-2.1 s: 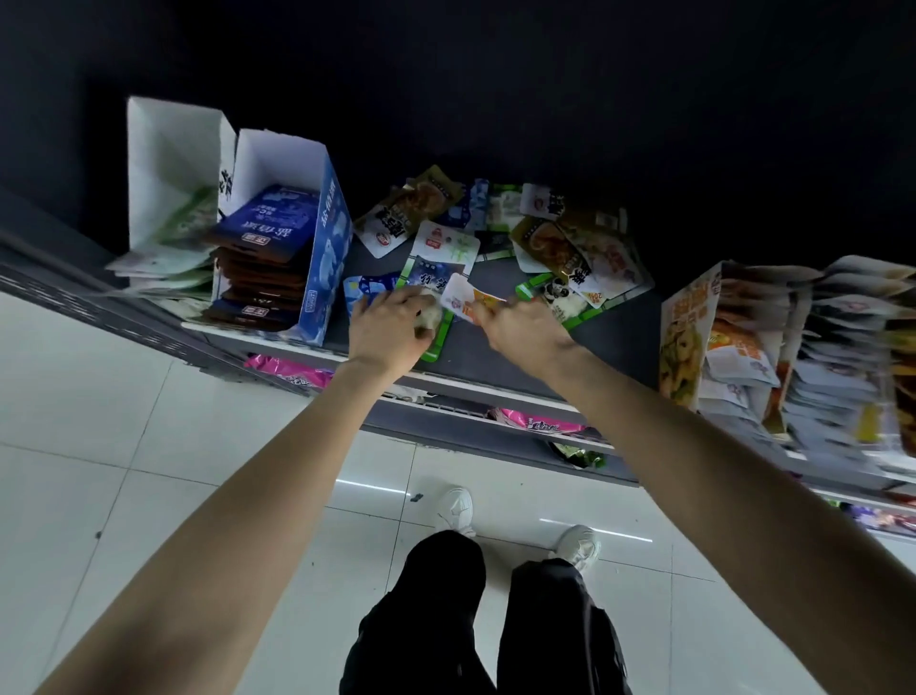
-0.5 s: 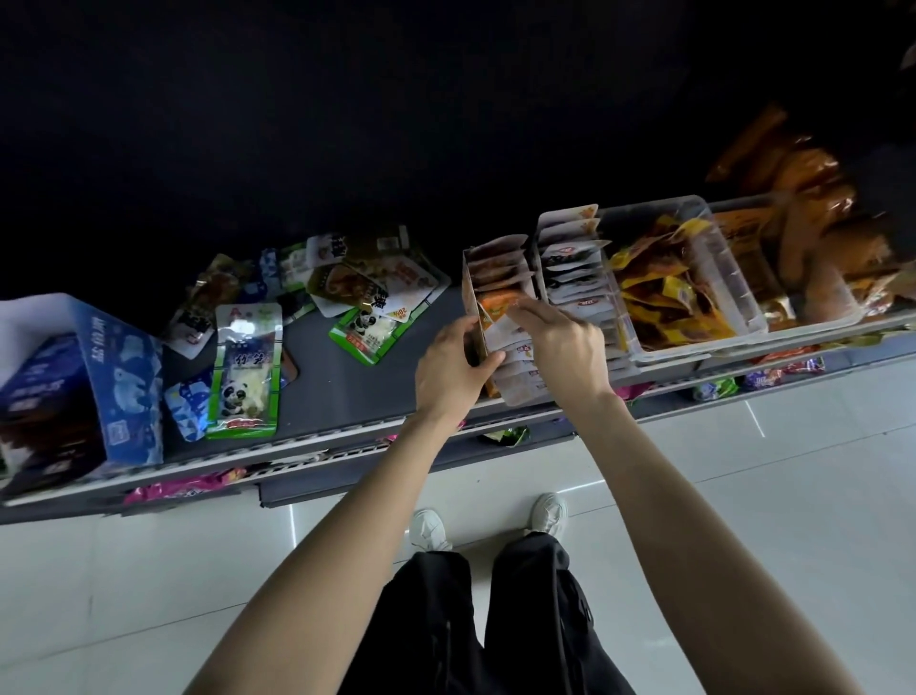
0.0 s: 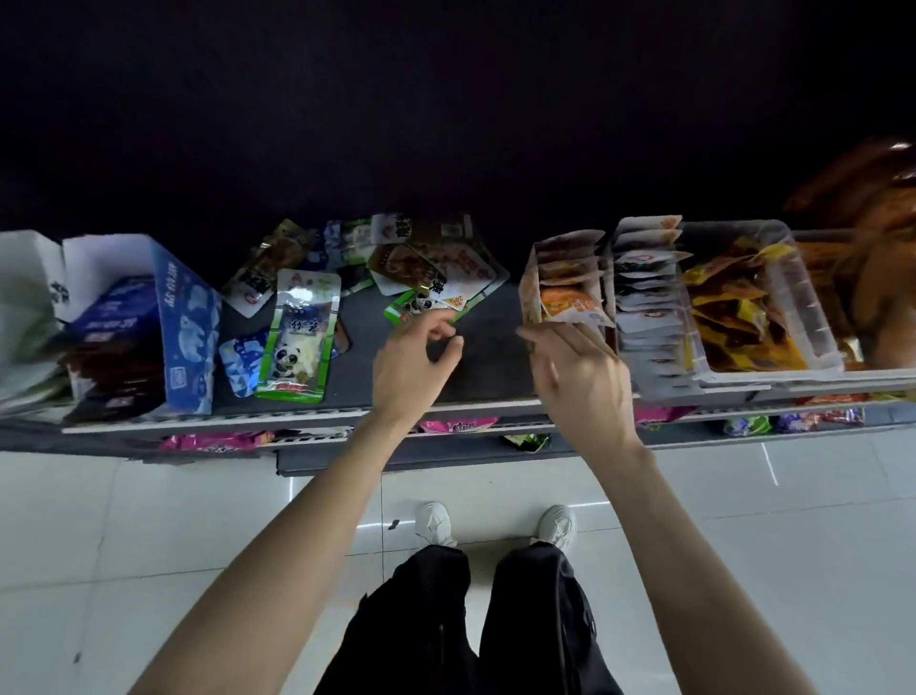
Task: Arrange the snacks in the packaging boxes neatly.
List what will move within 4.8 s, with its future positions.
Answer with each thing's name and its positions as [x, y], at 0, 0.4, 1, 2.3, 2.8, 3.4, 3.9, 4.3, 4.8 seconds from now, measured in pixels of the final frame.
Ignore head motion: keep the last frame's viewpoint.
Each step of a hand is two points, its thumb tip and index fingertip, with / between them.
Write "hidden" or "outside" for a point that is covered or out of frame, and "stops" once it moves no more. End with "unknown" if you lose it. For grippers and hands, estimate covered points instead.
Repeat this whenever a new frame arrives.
green panda snack packet: [424, 304] [424, 304] [419, 337] outside [13, 311] outside stops
green panda snack packet: [301, 334] [301, 334] [301, 334] [301, 334] [301, 334] [301, 334] [300, 325] [302, 334] [35, 366]
left hand: [458, 336]/[455, 314] [347, 352]/[333, 325] [420, 362]/[400, 329] [7, 426]/[2, 391] outside outside [294, 361]/[259, 327] [281, 361]/[270, 338] outside
right hand: [552, 351]/[528, 330] [418, 351]/[423, 319] [448, 352]/[450, 326] outside [56, 304]/[19, 281] [86, 296]/[56, 260] [328, 386]/[320, 357] [321, 347]/[345, 309] [73, 348]/[18, 321]

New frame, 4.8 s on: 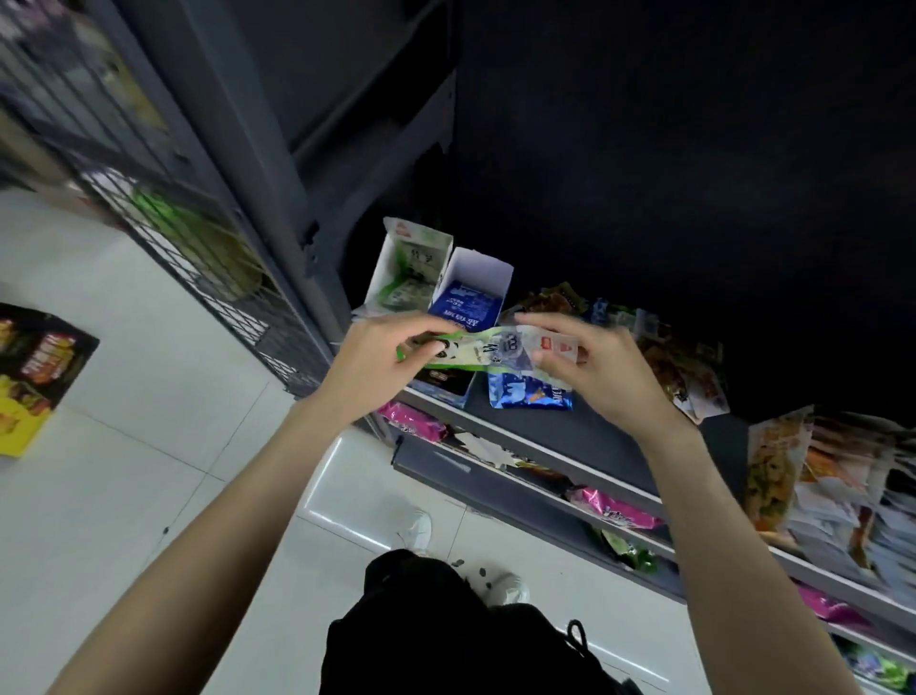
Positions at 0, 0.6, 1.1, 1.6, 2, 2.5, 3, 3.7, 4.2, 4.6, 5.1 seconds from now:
green panda snack packet: [494, 348] [393, 272] [398, 280] [406, 280] stops
gold and white snack packet: [551, 302] [551, 302] [551, 302] [551, 302] [551, 302] [551, 302] [551, 302] [551, 302] [580, 365] [592, 385] [629, 361]
orange and white snack packet: [698, 387] [698, 387] [698, 387] [698, 387] [698, 387] [629, 397] [585, 442] stops
gold and white snack packet: [670, 377] [670, 377] [670, 377] [670, 377] [660, 364] [598, 412] [546, 425] stops
gold and white snack packet: [671, 335] [671, 335] [671, 335] [671, 335] [671, 335] [671, 335] [647, 335] [585, 405] stops
green panda snack packet: [618, 326] [618, 326] [618, 326] [618, 326] [618, 326] [618, 326] [618, 326] [623, 333] [632, 392] [637, 400] [637, 400]
left hand: [439, 344]/[456, 323] [383, 341]/[398, 319] [388, 327]/[398, 320] [476, 346]/[478, 330] [582, 402]/[580, 373] [574, 406]/[569, 378] [591, 424]/[585, 388] [565, 379]/[550, 342] [579, 394]/[577, 367] [565, 391]/[558, 352] [604, 354]/[606, 342]
right hand: [533, 351]/[515, 319] [436, 264]/[412, 251] [416, 274]/[405, 274] [575, 365]/[576, 341] [641, 400]/[646, 378] [591, 444]/[595, 409] [620, 367]/[630, 339] [583, 352]/[587, 332] [607, 417]/[602, 401] [614, 452]/[616, 412] [598, 444]/[601, 421]

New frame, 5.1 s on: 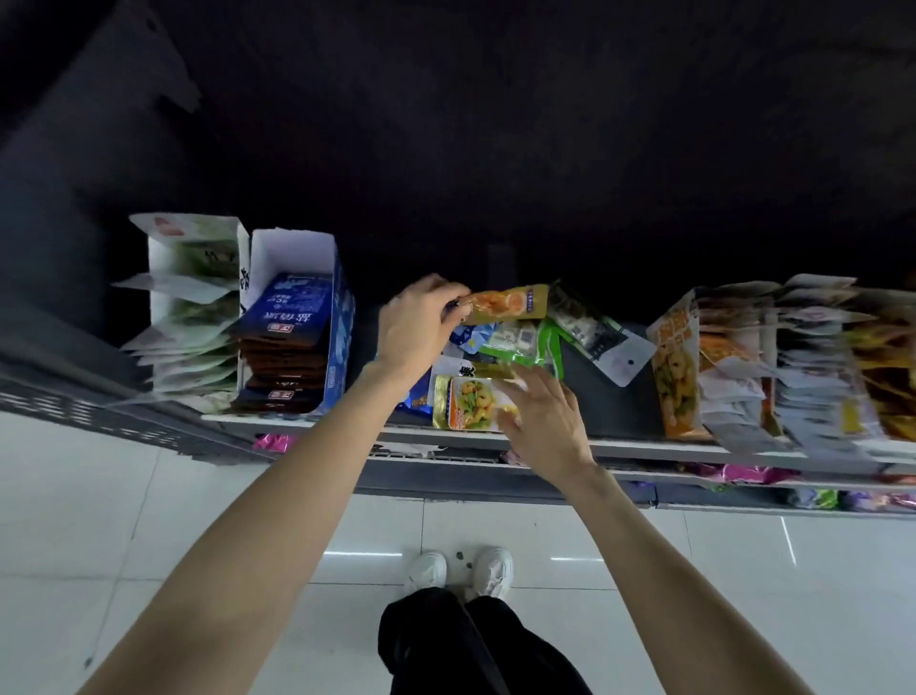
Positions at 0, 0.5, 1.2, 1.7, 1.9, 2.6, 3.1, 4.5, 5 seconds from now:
gold and white snack packet: [498, 304] [581, 379] outside [849, 290] [833, 296] [840, 298] [840, 298] hidden hidden
green panda snack packet: [598, 332] [598, 332] [598, 332] [598, 332] [598, 332] [598, 332] [590, 354] [373, 427] [135, 204]
left hand: [469, 306]/[468, 291] [582, 415]/[564, 386] [834, 362]/[843, 309] [834, 364]/[822, 326] [836, 365]/[830, 324] [517, 413]/[514, 393] [519, 406]/[505, 375] [292, 426]/[276, 385] [173, 333]/[182, 303]
right hand: [495, 407]/[494, 379] [593, 449]/[621, 450] outside [876, 320]/[875, 299] [861, 345]/[857, 328] [605, 384]/[588, 366] [630, 395]/[612, 384] [432, 383]/[429, 380] [214, 186]/[200, 166]

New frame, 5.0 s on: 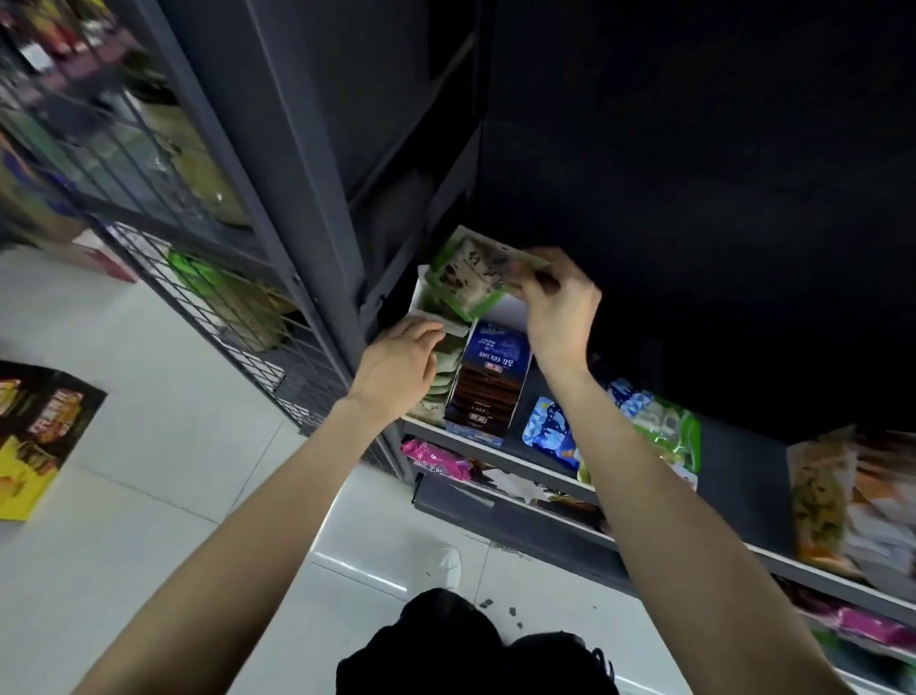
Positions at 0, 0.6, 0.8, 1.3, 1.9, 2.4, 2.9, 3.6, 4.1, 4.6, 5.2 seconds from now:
green panda snack packet: [479, 275] [432, 334] stops
blue snack packet: [551, 430] [551, 430] [551, 430] [551, 430] [576, 434] [608, 405] [601, 350] [503, 334] [497, 348] stops
blue snack packet: [625, 397] [625, 397] [625, 397] [625, 397] [625, 397] [625, 397] [625, 397] [625, 397] [625, 397] [625, 397] [658, 411]
left hand: [431, 353]/[438, 333] [439, 371]/[449, 350] [536, 412]/[533, 404] [569, 467]/[573, 405] [572, 453]/[576, 402] [605, 453]/[578, 391] [539, 350]/[541, 334] [470, 391]/[485, 374] [480, 380]/[478, 374] [599, 448]/[596, 425] [618, 459]/[612, 433]
right hand: [522, 271]/[518, 257] [492, 330]/[477, 300] [607, 419]/[597, 391] [620, 483]/[605, 467] [626, 478]/[610, 466] [671, 412]/[677, 393] [668, 344]/[669, 341] [542, 313]/[539, 310] [504, 366]/[503, 351] [641, 425]/[629, 407] [661, 443]/[672, 432]

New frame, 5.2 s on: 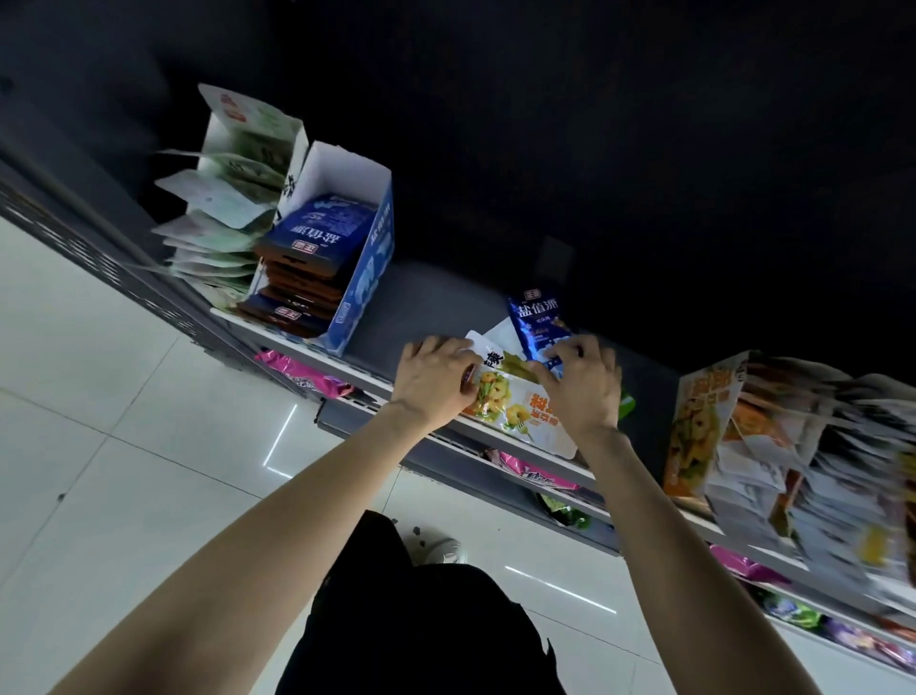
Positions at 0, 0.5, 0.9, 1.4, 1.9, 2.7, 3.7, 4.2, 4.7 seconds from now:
blue snack packet: [541, 328] [516, 318] [477, 307] [342, 173] [321, 177] [342, 168] stops
orange and white snack packet: [518, 410] [518, 410] [518, 410] [518, 410] [518, 410] [518, 410] [543, 416] [596, 442] outside
left hand: [480, 380]/[483, 350] [497, 374]/[481, 341] [456, 315]/[456, 287] [254, 183]/[225, 125] [283, 257]/[280, 251] [270, 220]/[268, 209] [513, 413]/[523, 357] [556, 418]/[545, 376] [726, 431]/[717, 404]
right hand: [537, 364]/[555, 354] [553, 347]/[542, 334] [503, 333]/[537, 308] [414, 209]/[427, 202] [358, 190]/[360, 162] [366, 189]/[375, 145] [579, 429]/[596, 412] [684, 445]/[679, 441] outside

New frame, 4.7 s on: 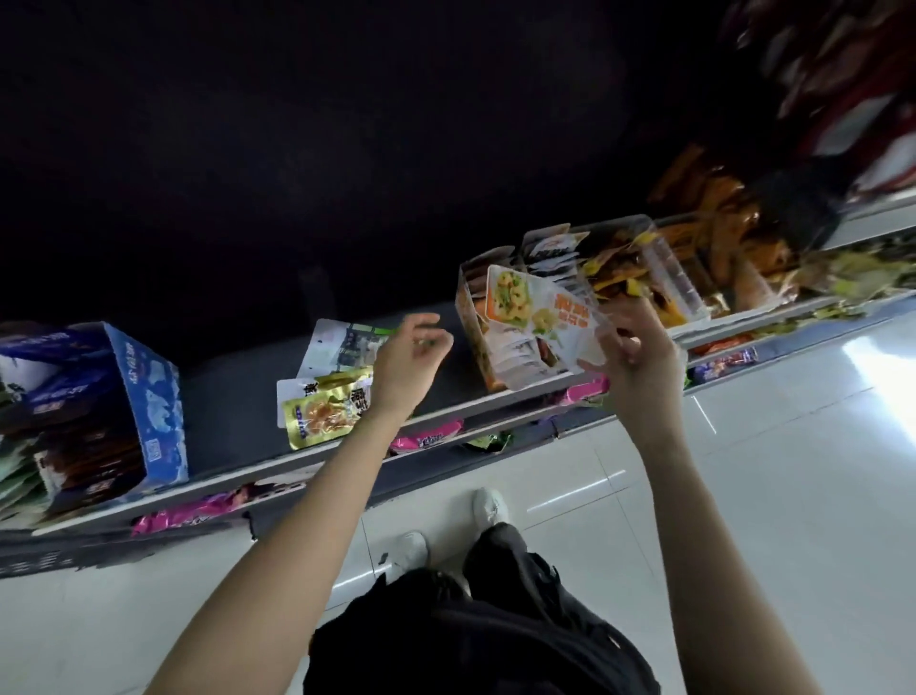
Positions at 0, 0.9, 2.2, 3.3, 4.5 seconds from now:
orange and white snack packet: [544, 315] [513, 285] [495, 286] [495, 286] hidden
gold and white snack packet: [329, 414] [329, 414] [354, 404] [551, 386] [561, 266]
left hand: [450, 335]/[441, 321] [483, 269]/[481, 268] [335, 426]/[314, 379] [507, 361]/[516, 347] [553, 306]/[556, 298]
right hand: [606, 327]/[599, 311] [565, 286]/[525, 286] [375, 412]/[382, 388] [586, 388]/[588, 376] [626, 262]/[608, 248]

